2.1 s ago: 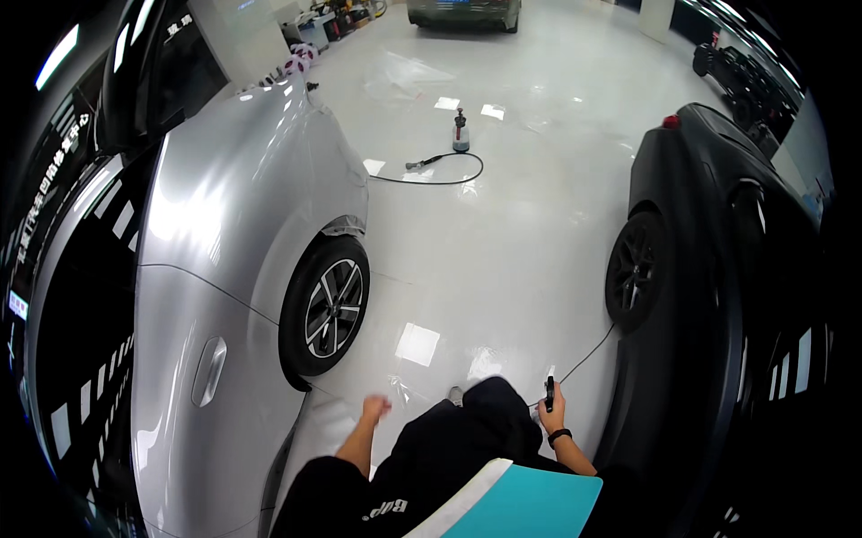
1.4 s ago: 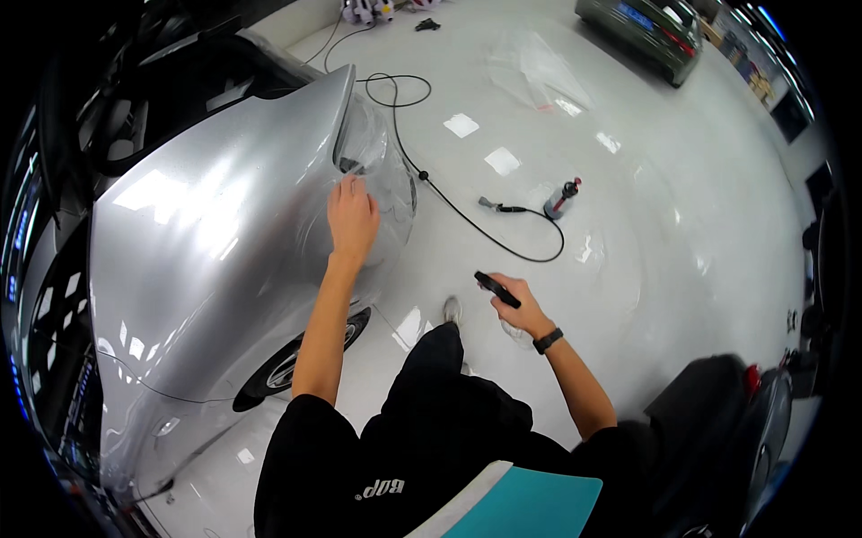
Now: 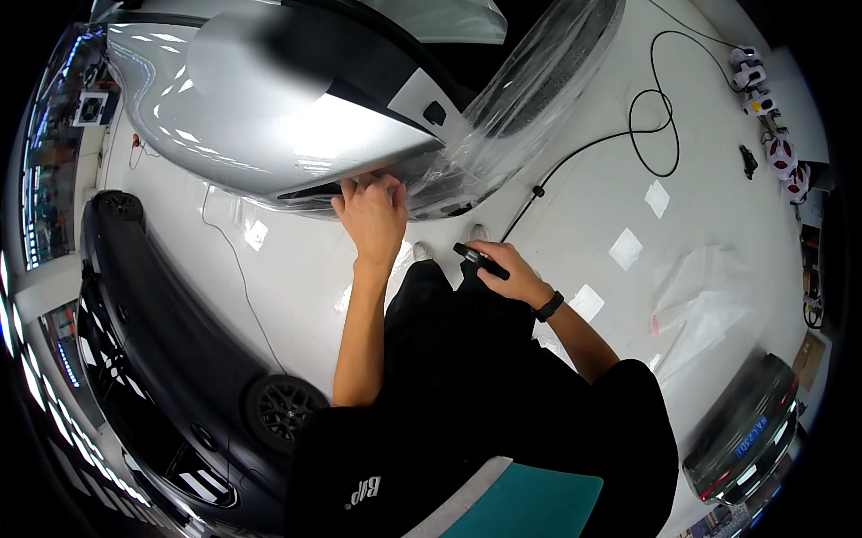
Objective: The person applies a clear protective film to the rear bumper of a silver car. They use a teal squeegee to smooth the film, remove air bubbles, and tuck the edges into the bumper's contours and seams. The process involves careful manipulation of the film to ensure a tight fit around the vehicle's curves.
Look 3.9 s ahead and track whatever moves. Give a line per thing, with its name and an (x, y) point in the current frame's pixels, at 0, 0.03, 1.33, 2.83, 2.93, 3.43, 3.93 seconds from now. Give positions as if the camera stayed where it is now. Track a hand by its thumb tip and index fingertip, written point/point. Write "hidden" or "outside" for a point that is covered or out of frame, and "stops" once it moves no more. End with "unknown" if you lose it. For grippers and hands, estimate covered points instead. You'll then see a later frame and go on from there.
clear spray bottle with black trigger: (480, 266) (480, 268) (465, 223) (492, 224) (493, 228) (492, 235) (430, 296)
clear protective film: (451, 168) (453, 169) (452, 166) (393, 199) (390, 201) (382, 201) (388, 193)
left hand: (396, 189)/(391, 188) (396, 189)/(391, 189) (397, 194)/(395, 193) (362, 238)/(363, 237) (361, 237)/(361, 237) (354, 235)/(354, 236) (349, 247)/(345, 237)
right hand: (481, 271)/(466, 246) (481, 272)/(466, 247) (441, 221)/(417, 194) (429, 197)/(432, 191) (437, 197)/(440, 191) (437, 197)/(439, 192) (455, 292)/(460, 263)

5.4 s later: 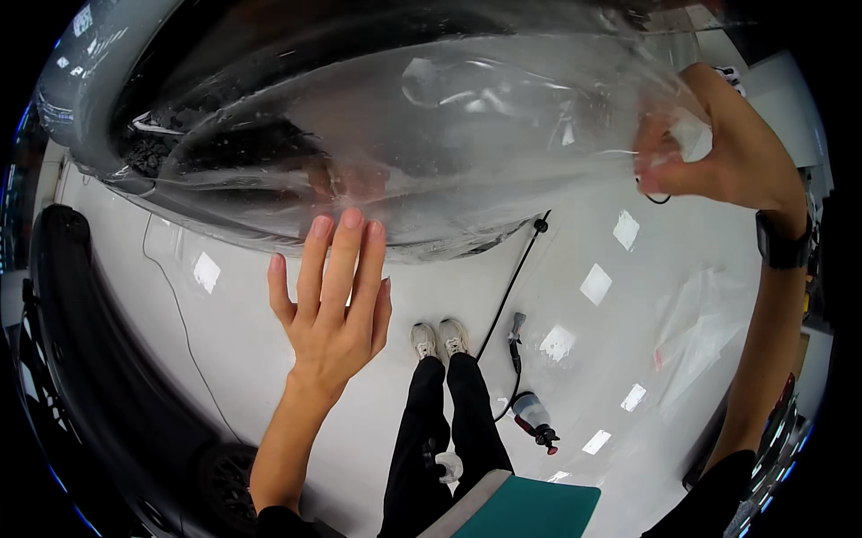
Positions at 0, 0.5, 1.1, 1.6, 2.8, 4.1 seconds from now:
clear protective film: (418, 134) (401, 155) (414, 147) (418, 172) (397, 184) (377, 177)
left hand: (368, 276)/(370, 226) (371, 271)/(375, 221) (372, 266)/(381, 228) (365, 253)/(381, 208) (356, 257)/(361, 208) (339, 256)/(350, 215)
right hand: (646, 177)/(654, 135) (628, 205)/(621, 161) (618, 204)/(608, 157) (618, 198)/(619, 192) (618, 152)/(605, 129) (503, 229)/(442, 207)

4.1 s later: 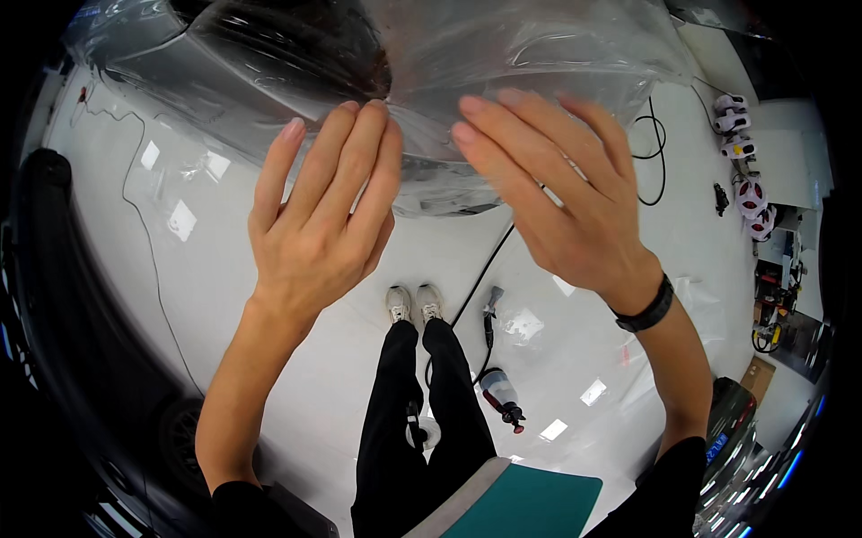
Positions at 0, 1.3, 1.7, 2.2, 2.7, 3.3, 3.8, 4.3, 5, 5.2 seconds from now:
teal squeegee with white edge: (519, 503) outside (543, 146) (476, 105) (491, 97) (494, 107) (545, 114) (530, 158) (650, 112) (566, 128)
clear protective film: (431, 87) (425, 80) (420, 98) (394, 86) (395, 83) (395, 87) (404, 95) (414, 90) stops
left hand: (357, 177)/(383, 130) (334, 214)/(342, 208) (331, 222)/(332, 216) (312, 213)/(315, 206) (315, 212)/(319, 204) (318, 216)/(321, 204) (316, 216)/(320, 208) (317, 216)/(322, 205) (323, 215)/(330, 198) (321, 213)/(329, 196)
right hand: (544, 170)/(496, 130) outside (522, 149)/(528, 125) (445, 101)/(452, 75) (452, 95)/(459, 71) (461, 106)/(467, 77) (502, 112)/(523, 86) (497, 159)/(475, 121) (557, 114)/outside (527, 109)/(511, 57)

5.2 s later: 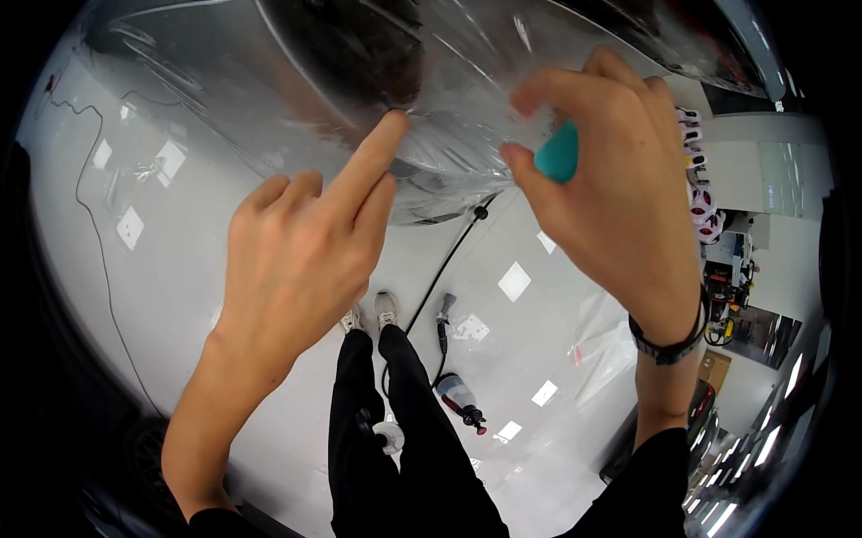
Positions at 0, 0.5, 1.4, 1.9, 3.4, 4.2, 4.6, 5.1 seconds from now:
teal squeegee with white edge: (558, 153) (521, 159) (537, 154) (520, 157) (518, 153) (528, 143) (564, 272) (455, 533)
clear protective film: (444, 108) (443, 110) (446, 111) (448, 110) (433, 110) (437, 103) (444, 121) (435, 122)
left hand: (325, 219)/(340, 203) (334, 206)/(346, 197) (342, 203)/(339, 224) (350, 199)/(347, 215) (345, 191)/(340, 222) (346, 193)/(348, 211) (336, 211)/(339, 224) (296, 232)/(304, 227)
right hand: (537, 138)/(538, 95) (489, 141)/(492, 113) (469, 134)/(495, 133) (454, 138)/(482, 137) (458, 114)/(473, 106) (461, 114)/(485, 98) (509, 253)/(513, 219) outside/(419, 514)

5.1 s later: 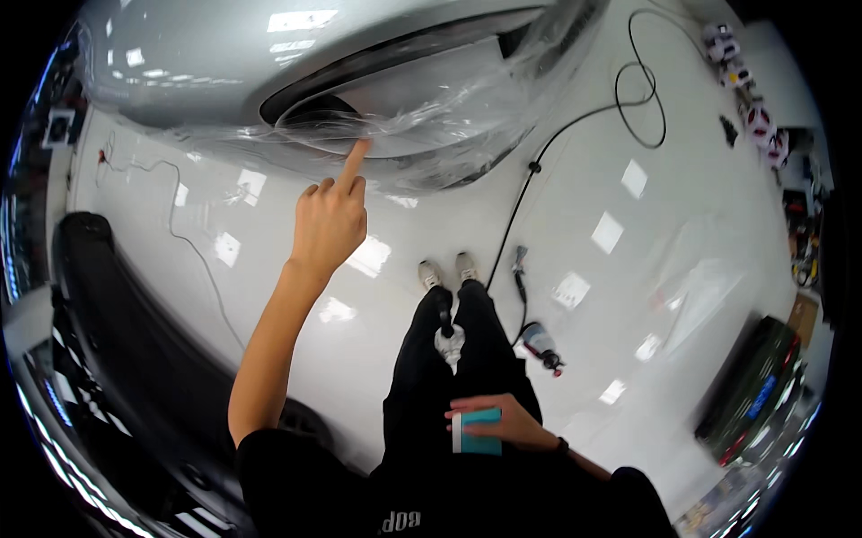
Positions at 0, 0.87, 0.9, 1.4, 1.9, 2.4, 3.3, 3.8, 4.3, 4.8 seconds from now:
teal squeegee with white edge: (477, 432) (404, 209) (405, 208) (390, 199) (378, 201) (391, 196) (390, 187) (408, 188) (426, 212) (412, 183)
clear protective film: (404, 128) (398, 144) (400, 143) (400, 142) (406, 141) (404, 140) (403, 136) stops
left hand: (343, 208)/(345, 205) (319, 215)/(328, 203) (319, 216)/(328, 204) (317, 213)/(325, 199) (305, 209)/(314, 192) (311, 210)/(315, 198) (314, 211)/(323, 198) (313, 209)/(323, 196) (313, 211)/(320, 200) (313, 197)/(321, 189)
right hand: (464, 434)/(452, 412) (417, 186)/(401, 211) (418, 184)/(402, 209) (403, 177)/(395, 202) (385, 175)/(384, 192) (403, 175)/(405, 197) (399, 163)/(403, 177) (408, 167)/(410, 180) (421, 197)/(418, 199) (416, 198)/(415, 186)

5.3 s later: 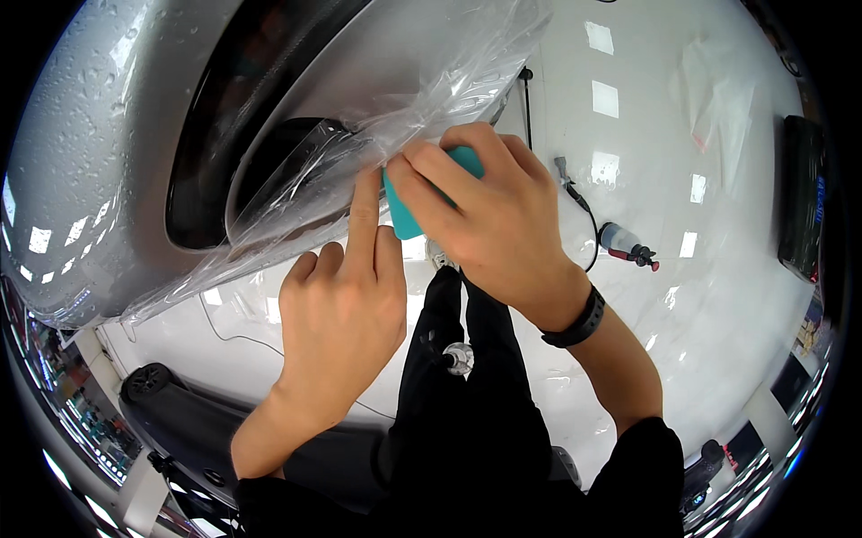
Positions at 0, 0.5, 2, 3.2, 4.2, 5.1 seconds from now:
teal squeegee with white edge: (428, 188) (416, 183) (468, 180) (514, 153) (528, 139) outside
clear protective film: (397, 128) (398, 116) (439, 86) (477, 82) (553, 32) outside
left hand: (361, 267)/(355, 271) (358, 287)/(363, 259) (391, 106)/(386, 83) (437, 60)/(424, 16) outside (524, 16)/outside
right hand: (429, 194)/(411, 162) (422, 191)/(409, 155) (439, 208)/(432, 178) (499, 162)/(501, 139) (504, 154)/(502, 127) outside

